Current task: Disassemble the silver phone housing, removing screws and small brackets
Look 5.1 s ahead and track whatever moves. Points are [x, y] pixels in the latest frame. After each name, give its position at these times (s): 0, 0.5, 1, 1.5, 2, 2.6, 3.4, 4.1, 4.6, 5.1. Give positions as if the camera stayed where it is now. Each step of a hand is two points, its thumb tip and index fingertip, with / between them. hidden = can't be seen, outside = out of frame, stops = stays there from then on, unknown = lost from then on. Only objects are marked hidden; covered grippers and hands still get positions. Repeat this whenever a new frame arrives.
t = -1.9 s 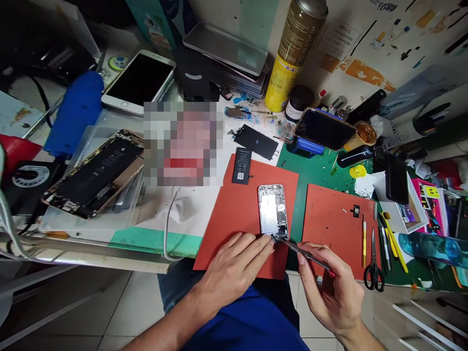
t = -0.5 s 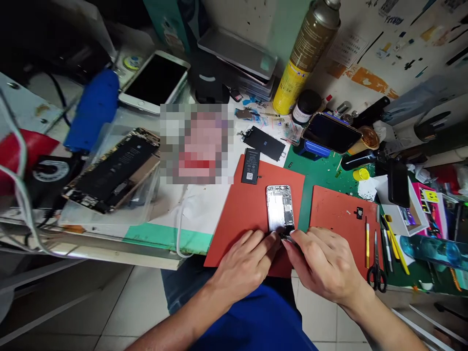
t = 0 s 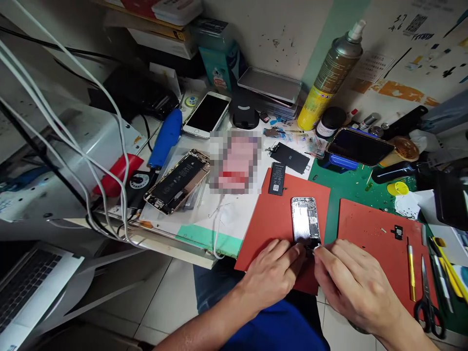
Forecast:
silver precision screwdriver with red cap: [316, 252] [316, 252] [317, 252] [341, 269] [323, 260] [315, 257] [442, 306] [409, 290] [413, 259] [405, 272]
left hand: [298, 262]/[305, 255] [298, 262]/[305, 255] [295, 260]/[307, 253] [299, 276]/[306, 263] [305, 280]/[310, 262] [304, 279]/[310, 260] [281, 262]/[290, 259] [283, 253]/[303, 249] [285, 255]/[309, 248] [293, 257]/[302, 254]
right hand: [320, 257]/[313, 258] [321, 254]/[314, 260] [321, 253]/[320, 268] [332, 262]/[332, 265] [319, 258]/[317, 260] [311, 256]/[308, 263] [433, 303]/outside [420, 293]/[439, 289] [400, 260]/[432, 256] [400, 273]/[427, 270]

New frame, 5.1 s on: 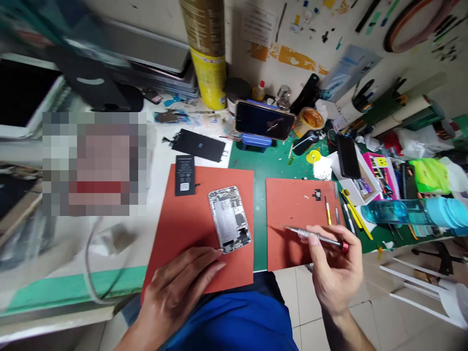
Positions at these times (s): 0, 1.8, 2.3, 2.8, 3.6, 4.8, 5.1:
silver precision screwdriver with red cap: [313, 236] hidden hidden [250, 275] [253, 270] [243, 264] [229, 263]
left hand: [211, 265]/[222, 257] [221, 276]/[222, 272] [218, 273]/[219, 269] [213, 272]/[218, 272] [217, 273]/[220, 269] [216, 270]/[222, 266] [217, 270]/[222, 265]

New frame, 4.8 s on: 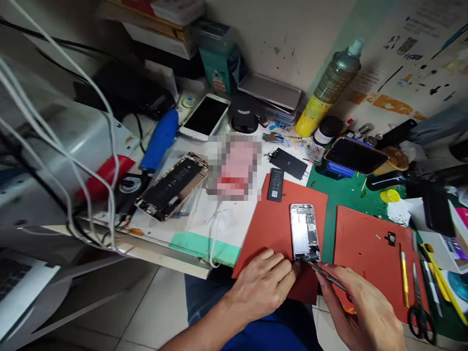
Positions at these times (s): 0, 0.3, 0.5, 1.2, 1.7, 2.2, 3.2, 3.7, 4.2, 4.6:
silver precision screwdriver with red cap: [327, 276] [318, 270] [316, 269] [315, 264] [315, 264] [314, 263] [390, 255] [343, 277] [338, 276] [339, 277]
left hand: [293, 271]/[294, 270] [292, 272]/[293, 269] [293, 272]/[294, 270] [289, 270]/[292, 272] [288, 269]/[294, 270] [286, 270]/[291, 277] [293, 265]/[304, 262] [299, 271]/[297, 263] [295, 267]/[299, 270] [294, 269]/[301, 270]
right hand: [326, 280]/[323, 268] [320, 274]/[315, 265] [318, 274]/[313, 269] [317, 271]/[313, 267] [317, 269]/[312, 267] [316, 268]/[308, 269] [385, 260]/[401, 259] [345, 276]/[354, 275] [338, 275]/[349, 273] [338, 285]/[347, 273]

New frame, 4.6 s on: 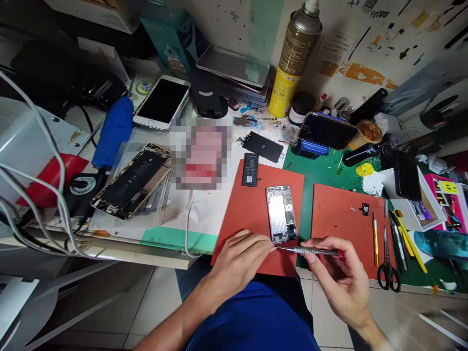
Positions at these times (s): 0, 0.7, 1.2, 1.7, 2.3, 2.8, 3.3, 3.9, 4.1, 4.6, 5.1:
silver precision screwdriver with red cap: [311, 252] [305, 254] [297, 251] [292, 252] [282, 248] [279, 244] [280, 244] [302, 250] [302, 250] [295, 249] [376, 234]
left hand: [270, 250]/[277, 250] [272, 254]/[277, 248] [268, 253]/[275, 247] [266, 252]/[265, 265] [267, 255]/[274, 255] [266, 254]/[275, 256] [266, 254]/[269, 261] [269, 252]/[274, 247] [267, 252]/[269, 256] [267, 253]/[269, 256] [271, 249]/[282, 241]
right hand: [310, 259]/[318, 247] [307, 259]/[306, 250] [300, 255]/[294, 247] [293, 255]/[284, 247] [285, 251]/[273, 242] [285, 248]/[275, 243] [285, 247]/[277, 247] [297, 243]/[295, 243] [296, 248]/[291, 243] [293, 248]/[288, 248] [380, 236]/[390, 237]

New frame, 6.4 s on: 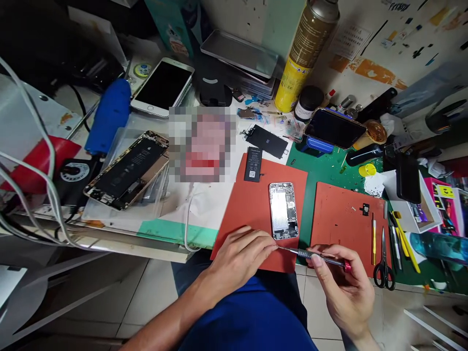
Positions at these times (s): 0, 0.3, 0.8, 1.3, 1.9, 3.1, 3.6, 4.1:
silver precision screwdriver with red cap: [316, 256] [315, 257] [318, 256] [314, 254] [342, 255] [330, 233] stops
metal tweezers: [396, 247] [396, 247] [396, 247] [396, 247] [396, 247] [396, 247] [437, 247] outside
right hand: [315, 260]/[323, 255] [312, 263]/[319, 252] [317, 260]/[320, 252] [311, 253]/[311, 250] [336, 256]/[347, 255] [395, 239]/[386, 237] [401, 249]/[396, 251] [419, 269]/[415, 262]

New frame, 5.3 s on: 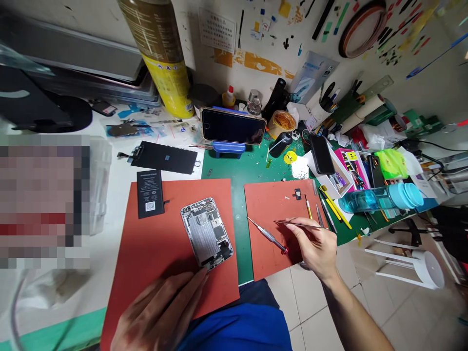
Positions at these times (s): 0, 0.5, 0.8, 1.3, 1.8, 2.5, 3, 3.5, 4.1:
metal tweezers: [306, 226] [248, 309] [232, 314] [224, 312] [252, 297] [344, 267] [332, 210] [329, 216] [329, 216]
left hand: [183, 293]/[206, 278] [191, 291]/[205, 279] [185, 298]/[206, 278] [187, 298]/[207, 277] [192, 293]/[209, 276] [194, 289]/[208, 274] unknown
right hand: [293, 225]/[288, 224] [241, 295]/[223, 297] [231, 295]/[208, 294] [224, 293]/[201, 294] [242, 285]/[225, 285] [318, 258]/[325, 245] [342, 220]/[337, 212] [340, 221]/[334, 218] [277, 247]/[275, 244]

